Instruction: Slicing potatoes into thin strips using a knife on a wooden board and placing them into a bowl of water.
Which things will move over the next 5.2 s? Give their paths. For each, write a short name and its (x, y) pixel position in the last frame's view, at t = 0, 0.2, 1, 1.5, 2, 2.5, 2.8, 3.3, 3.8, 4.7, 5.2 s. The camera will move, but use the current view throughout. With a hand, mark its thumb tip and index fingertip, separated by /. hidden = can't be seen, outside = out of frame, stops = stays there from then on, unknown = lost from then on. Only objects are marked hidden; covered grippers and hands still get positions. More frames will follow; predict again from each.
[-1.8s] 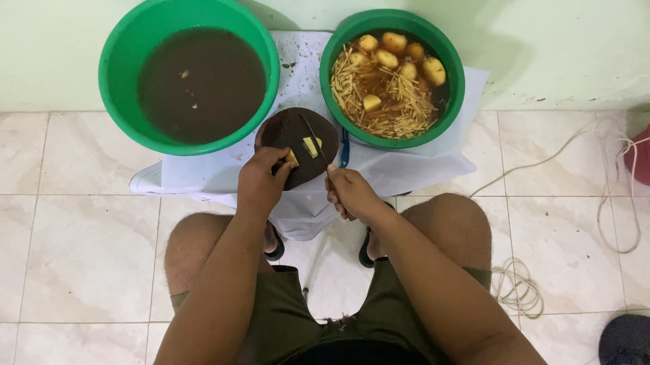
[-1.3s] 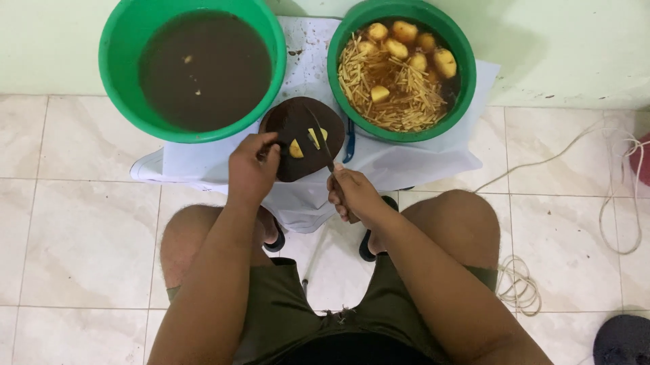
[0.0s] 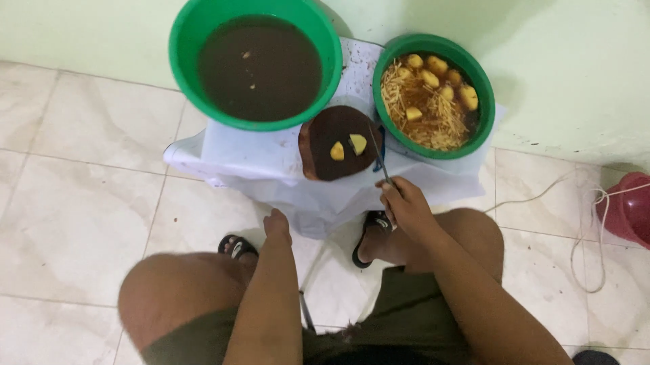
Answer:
kitchen knife with dark handle: (381, 162) (396, 162) (369, 163) (381, 135) (388, 133) (391, 135) (398, 114) (439, 68) (402, 129) (335, 153) (331, 167)
peeled potato chunk: (337, 151) (337, 151) (337, 151) (337, 151) (337, 151) (337, 151) (337, 151) (337, 151) (337, 151) (305, 159) (305, 160)
wedge-shaped potato slice: hidden hidden hidden hidden hidden hidden hidden (330, 244) (317, 133) (328, 136) (328, 136)
left hand: (273, 212)/(280, 219) (284, 192)/(291, 192) (306, 224)/(293, 221) (317, 225)/(308, 223) (317, 249)/(311, 247) (324, 246)/(320, 245) (323, 245)/(320, 243) (324, 239)/(327, 237) (310, 137)/(312, 127) (318, 160)/(311, 139) (315, 158)/(314, 148)
right hand: (389, 184)/(377, 191) (401, 171)/(388, 172) (378, 184)/(377, 175) (382, 163)/(392, 145) (387, 160)/(399, 143) (390, 163)/(402, 145) (395, 144)/(408, 124) (436, 102)/(444, 89) (413, 162)/(406, 151) (351, 199)/(344, 171) (347, 206)/(338, 178)

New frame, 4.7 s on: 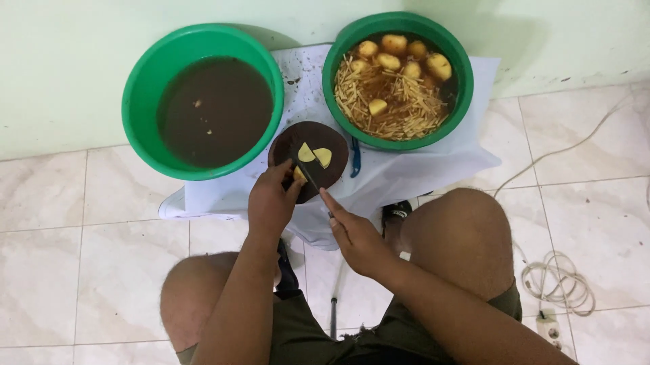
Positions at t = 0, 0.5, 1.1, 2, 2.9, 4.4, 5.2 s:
kitchen knife with dark handle: (309, 176) (311, 190) (308, 187) (312, 195) (312, 192) (310, 190) (307, 190)
peeled potato chunk: (299, 175) (299, 176) (300, 178) (301, 190) (301, 187) (298, 185) (293, 188)
left hand: (301, 182)/(288, 163) (298, 181)/(293, 172) (299, 182)/(293, 174) (295, 185)/(293, 176) (296, 184)/(292, 178) (298, 180)/(292, 174) (297, 183)/(290, 180)

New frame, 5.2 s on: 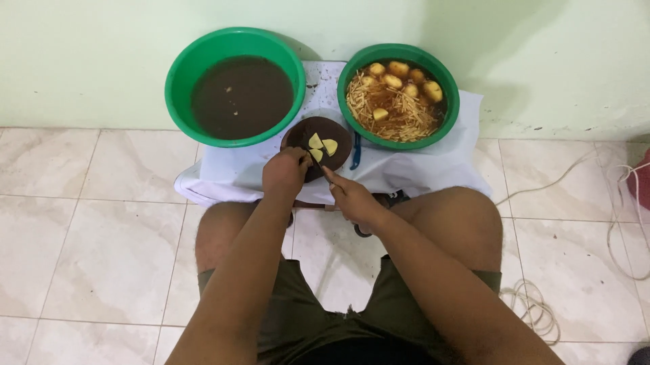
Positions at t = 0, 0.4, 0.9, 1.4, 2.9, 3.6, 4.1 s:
right hand: (334, 185)/(326, 174) (337, 188)/(328, 163) (330, 200)/(323, 174) stops

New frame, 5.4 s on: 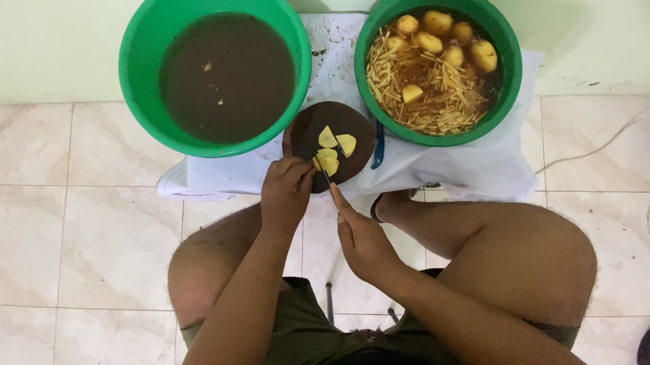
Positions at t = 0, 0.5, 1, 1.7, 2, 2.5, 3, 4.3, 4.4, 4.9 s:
kitchen knife with dark handle: (325, 174) (323, 176) (325, 174) (390, 139) (365, 138) (366, 132) (375, 123) (320, 173) (331, 167) (329, 169)
peeled potato chunk: (315, 163) (319, 163) (327, 167) (337, 175) (342, 168) hidden hidden (365, 216) stops
left hand: (313, 168)/(313, 165) (312, 168)/(311, 169) (311, 169)/(308, 167) (331, 171)/(324, 149) (327, 169)/(322, 148) (309, 150)/(316, 137) (340, 151)/(339, 131) (292, 166)/(284, 157) (302, 163)/(293, 156) (306, 178)/(297, 158)
right hand: (346, 222)/(334, 186) (343, 222)/(333, 188) (345, 214)/(334, 184) (404, 167)/(385, 132) (392, 179)/(369, 143) (393, 165)/(375, 132) (402, 160)/(386, 127) (357, 198)/(338, 176) (363, 198)/(345, 173) (357, 211)/(341, 179)

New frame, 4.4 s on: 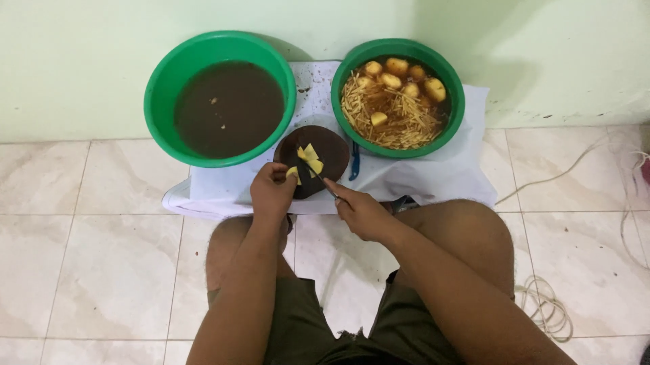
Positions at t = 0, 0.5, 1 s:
right hand: (342, 201)/(327, 181) (335, 209)/(322, 183) (331, 215)/(315, 189)

